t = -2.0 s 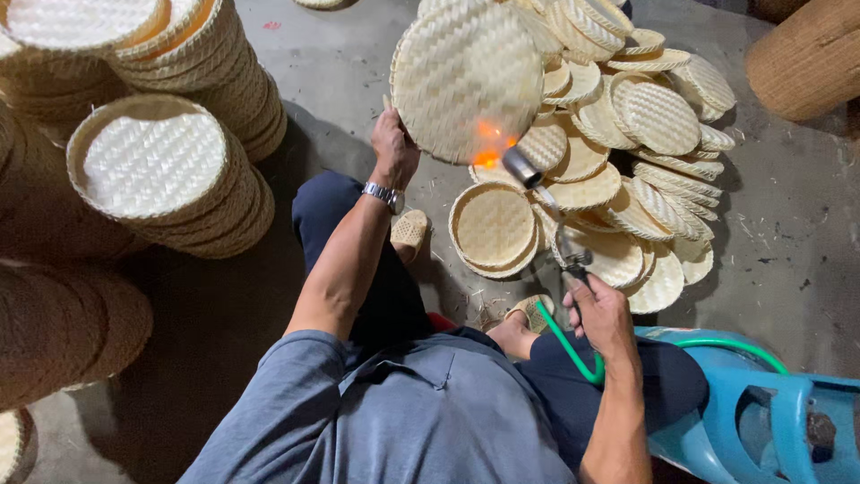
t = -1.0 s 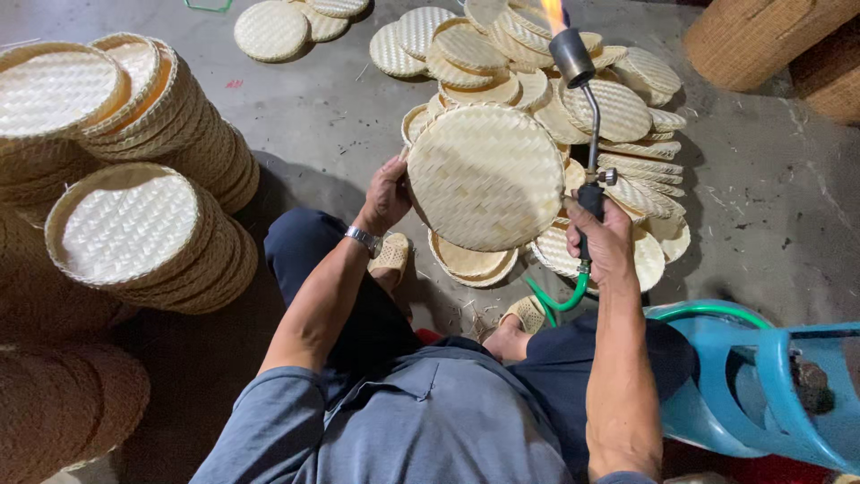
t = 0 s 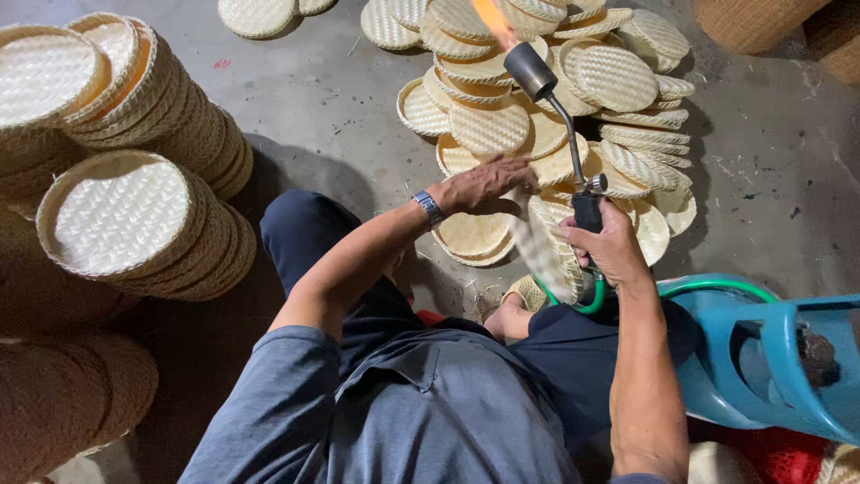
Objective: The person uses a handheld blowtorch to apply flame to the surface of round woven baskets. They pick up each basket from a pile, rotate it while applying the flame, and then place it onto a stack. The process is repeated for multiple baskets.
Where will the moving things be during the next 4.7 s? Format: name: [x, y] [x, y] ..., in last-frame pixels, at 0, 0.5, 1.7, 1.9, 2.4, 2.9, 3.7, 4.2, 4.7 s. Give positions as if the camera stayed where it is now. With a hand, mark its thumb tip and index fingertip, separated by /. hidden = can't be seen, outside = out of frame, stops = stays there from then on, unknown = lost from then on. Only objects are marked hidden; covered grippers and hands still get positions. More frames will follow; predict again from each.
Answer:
handheld blowtorch with green hose: [574, 151] [577, 181] [521, 191] [545, 181] [550, 140] [570, 140] [562, 156] [566, 160] [556, 160]
round woven basket: [546, 250] [478, 148] [407, 69] [417, 65] [424, 65] [115, 106] [79, 203] [93, 206] [89, 208]
left hand: [519, 216]/[534, 187] [418, 137]/[430, 130] [349, 104]/[360, 94] [347, 92]/[360, 82] [357, 59]/[367, 51] [188, 158]/[179, 153] [154, 229]/[155, 226] [130, 221]/[50, 237] [116, 233]/[47, 247]
right hand: [560, 229]/[571, 216] [590, 231]/[584, 237] [546, 240]/[547, 251] [566, 234]/[560, 238] [568, 202]/[565, 213] [572, 200]/[578, 221] [570, 214]/[571, 220] [575, 219]/[574, 226] [569, 221]/[571, 227]

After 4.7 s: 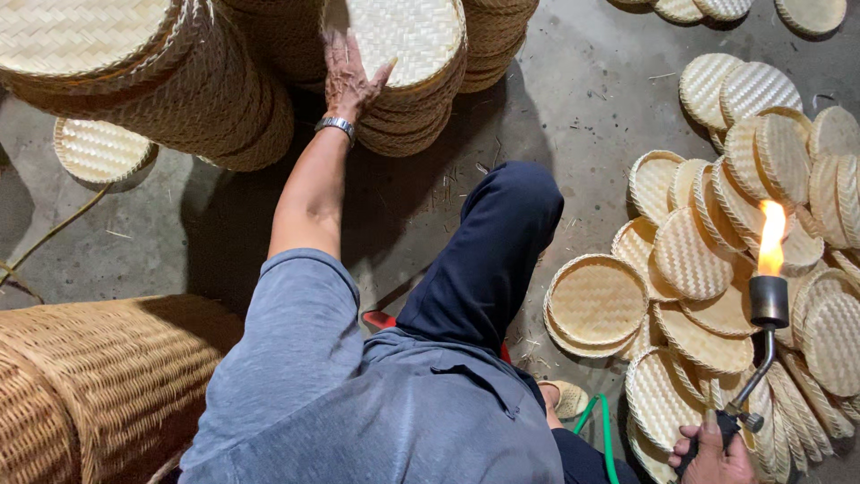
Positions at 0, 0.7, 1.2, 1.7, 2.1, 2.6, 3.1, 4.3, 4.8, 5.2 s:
handheld blowtorch with green hose: [761, 368] [803, 404] outside outside [836, 392] [788, 382] [811, 382] [792, 387] [759, 380] [825, 342]
round woven basket: [394, 30] [410, 36] stops
round woven basket: [597, 301] [597, 301] [597, 301] [592, 308] [633, 282] [729, 218] [724, 224] [763, 198] [771, 189] [770, 220]
left hand: [393, 65]/[346, 29] [605, 164]/[623, 109] [610, 279]/[617, 250] [584, 278]/[577, 270] [610, 257]/[602, 260] [686, 187]/[667, 190] [682, 194]/[661, 194] [695, 186]/[689, 186] [698, 183]/[690, 184] [702, 203]/[697, 208]
right hand: [712, 420]/[704, 424] [740, 442]/[735, 448] [791, 451]/[785, 456] [794, 415]/[786, 416] [778, 415]/[766, 416] [752, 417]/[734, 416] [772, 411]/[751, 414] [740, 425]/[721, 424] [730, 417]/[714, 416] [770, 385]/[751, 390]

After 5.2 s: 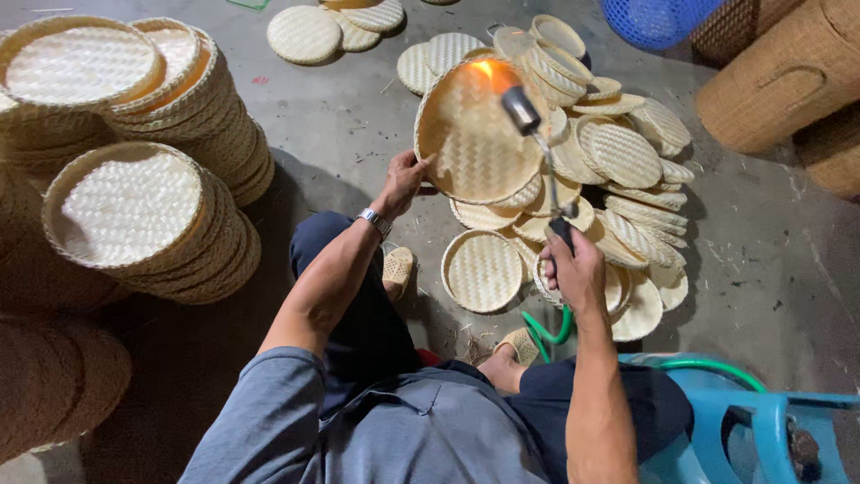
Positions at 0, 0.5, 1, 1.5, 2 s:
handheld blowtorch with green hose: [551, 181] [626, 198] [624, 207] [549, 235] [560, 229]
round woven basket: [481, 130] [527, 178] [521, 255] [493, 202] [482, 191]
left hand: [431, 154]/[435, 159] [470, 226]/[478, 219] [466, 210]/[470, 195] [451, 198]/[452, 194] [429, 200]/[426, 195]
right hand: [553, 234]/[551, 246] [564, 233]/[577, 242] [584, 272]/[595, 270] [560, 285]/[558, 294] [551, 276]/[549, 285]

